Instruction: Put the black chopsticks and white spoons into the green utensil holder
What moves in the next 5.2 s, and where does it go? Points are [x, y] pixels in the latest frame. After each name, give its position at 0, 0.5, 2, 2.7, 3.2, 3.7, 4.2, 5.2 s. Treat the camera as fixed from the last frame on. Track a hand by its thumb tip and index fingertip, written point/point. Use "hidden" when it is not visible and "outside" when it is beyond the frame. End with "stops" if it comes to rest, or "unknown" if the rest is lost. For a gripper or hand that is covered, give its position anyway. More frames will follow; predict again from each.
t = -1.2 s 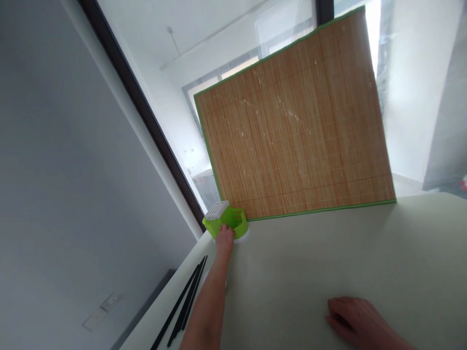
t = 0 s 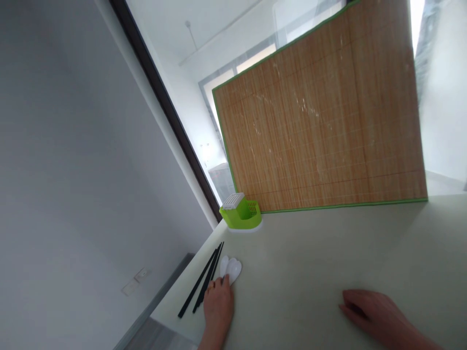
pair of black chopsticks: [207, 279] [207, 279] [207, 279] [207, 279] [207, 279] [210, 273] [213, 280] [244, 277]
pair of black chopsticks: [209, 279] [209, 279] [209, 279] [209, 279] [209, 279] [210, 274] [213, 280] [242, 276]
pair of black chopsticks: [198, 283] [198, 283] [198, 283] [198, 283] [198, 283] [208, 271] [211, 280] [241, 276]
white plastic spoon: [223, 270] [226, 271] [378, 293] [379, 312] [356, 299] [340, 300] [367, 301] [389, 317]
white plastic spoon: [233, 274] [238, 271] [409, 335] [409, 331] stops
white plastic spoon: [230, 267] [234, 265] [408, 313] [412, 313] [404, 296] [397, 282] stops
left hand: [226, 289]/[228, 277] [224, 284]/[229, 272] [408, 321]/[400, 301] [378, 296]/[362, 267] [272, 259]/[264, 245] [208, 278]/[200, 277] [213, 281]/[209, 276] [245, 269]/[245, 274]
right hand: [342, 305]/[354, 316] [342, 305]/[354, 316] [381, 264]/[370, 259] [373, 261]/[365, 256] [368, 268]/[362, 258] [345, 309]/[327, 290] [352, 306]/[350, 305] [353, 297]/[354, 302]

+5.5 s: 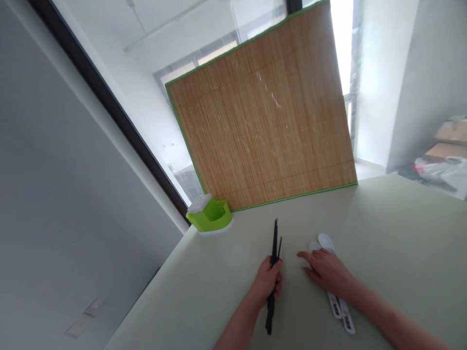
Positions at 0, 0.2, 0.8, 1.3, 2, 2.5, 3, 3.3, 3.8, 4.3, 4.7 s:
green utensil holder: [210, 216] [210, 216] [210, 216] [210, 216] [212, 216] [214, 218] [256, 204] [292, 201] [308, 209] [302, 212] [301, 213]
pair of black chopsticks: [273, 276] [292, 280] [304, 282] [299, 276] [300, 270] stops
pair of black chopsticks: [274, 276] [293, 280] [304, 281] [298, 275] [302, 269] stops
pair of black chopsticks: [272, 276] [291, 279] [302, 277] [297, 274] [306, 265] stops
left hand: [279, 262]/[279, 264] [296, 276]/[292, 256] [325, 315]/[310, 283] [323, 316]/[307, 288] [203, 209]/[193, 202] [207, 210]/[192, 206] [248, 194]/[233, 189] [285, 189]/[268, 181] [311, 204]/[291, 186] [295, 216]/[283, 203] [284, 228]/[280, 216]
right hand: [307, 266]/[299, 256] [308, 267]/[293, 251] [309, 273]/[296, 269] [308, 270]/[295, 266] [311, 256]/[302, 254] [310, 257]/[301, 256] [306, 259]/[299, 260] [305, 261]/[298, 263] [305, 261]/[298, 262] [306, 265]/[299, 266] [305, 267]/[299, 268]

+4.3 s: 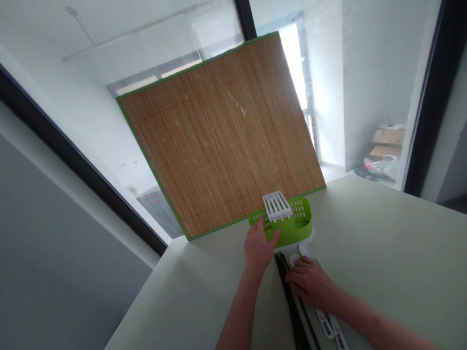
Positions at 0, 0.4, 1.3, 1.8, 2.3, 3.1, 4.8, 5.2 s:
pair of black chopsticks: [290, 299] [290, 299] [290, 290] [289, 297] [268, 272] [270, 272] [263, 211] [263, 212]
left hand: [276, 230]/[263, 218] [267, 246]/[261, 233] [291, 301]/[291, 300] [291, 297]/[289, 313] [271, 275]/[276, 279] [270, 274]/[272, 272] [267, 211]/[262, 218] [257, 236]/[258, 234]
right hand: [294, 283]/[288, 285] [293, 285]/[288, 288] [291, 286]/[288, 291] [293, 279]/[287, 280] [283, 311]/[283, 309] [282, 297]/[282, 299] [287, 292]/[288, 298] [291, 277]/[289, 281]

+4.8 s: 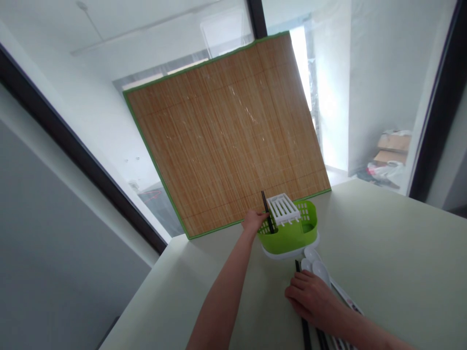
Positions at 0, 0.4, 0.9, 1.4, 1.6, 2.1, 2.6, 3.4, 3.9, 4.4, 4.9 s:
pair of black chopsticks: [305, 323] [305, 323] [302, 309] [293, 297] [294, 299] [278, 295] [278, 291] [278, 273] [270, 265] [257, 207] [267, 213]
left hand: [271, 213]/[267, 220] [262, 238]/[263, 236] [302, 319]/[296, 306] [283, 301]/[289, 303] [290, 305]/[289, 302] [273, 301]/[279, 302] [280, 289]/[285, 292] [281, 281]/[283, 274] [273, 268]/[275, 264] [257, 208]/[255, 207] [267, 213]/[264, 218]
right hand: [292, 298]/[293, 304] [296, 282]/[294, 286] [300, 276]/[297, 278] [300, 278]/[295, 279] [300, 278]/[295, 280] [300, 278]/[296, 280] [299, 279]/[298, 279] [288, 299]/[287, 301] [291, 299]/[286, 297] [293, 295]/[289, 301] [293, 295]/[290, 301]

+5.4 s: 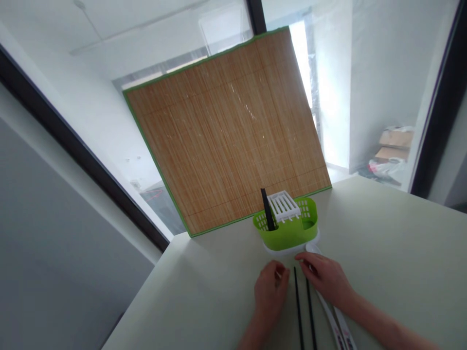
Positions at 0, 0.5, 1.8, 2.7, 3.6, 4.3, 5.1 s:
pair of black chopsticks: [304, 309] [295, 302] [279, 274] [282, 273] [258, 204] [263, 207] [265, 208]
left hand: [284, 269]/[285, 272] [293, 302]/[292, 295] [283, 273]/[281, 264] [284, 274]/[286, 272] [258, 202]/[255, 201] [267, 207]/[264, 210] [268, 205]/[265, 210]
right hand: [304, 263]/[297, 260] [303, 266]/[296, 264] [292, 297]/[294, 301] [290, 297]/[294, 301] [295, 299]/[290, 303] [294, 301]/[291, 306] [294, 303]/[293, 308]

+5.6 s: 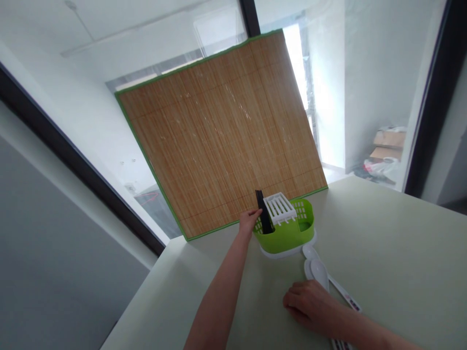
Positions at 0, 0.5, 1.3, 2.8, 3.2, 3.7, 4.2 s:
white plastic spoon: [322, 305] [322, 305] [322, 305] [322, 305] [322, 305] [298, 286] [299, 281]
white plastic spoon: [327, 293] [327, 293] [327, 293] [303, 277] [297, 294] [251, 242] [255, 214]
left hand: [261, 207]/[259, 209] [245, 254]/[243, 249] [296, 279]/[299, 274] [292, 275]/[298, 270] [299, 277]/[300, 276] [242, 232]/[241, 229] [247, 204]/[246, 202]
right hand: [292, 308]/[292, 313] [310, 259]/[305, 256] [320, 259]/[322, 263] [314, 248]/[312, 245] [305, 268]/[299, 264] [297, 302]/[288, 285] [303, 292]/[297, 286]

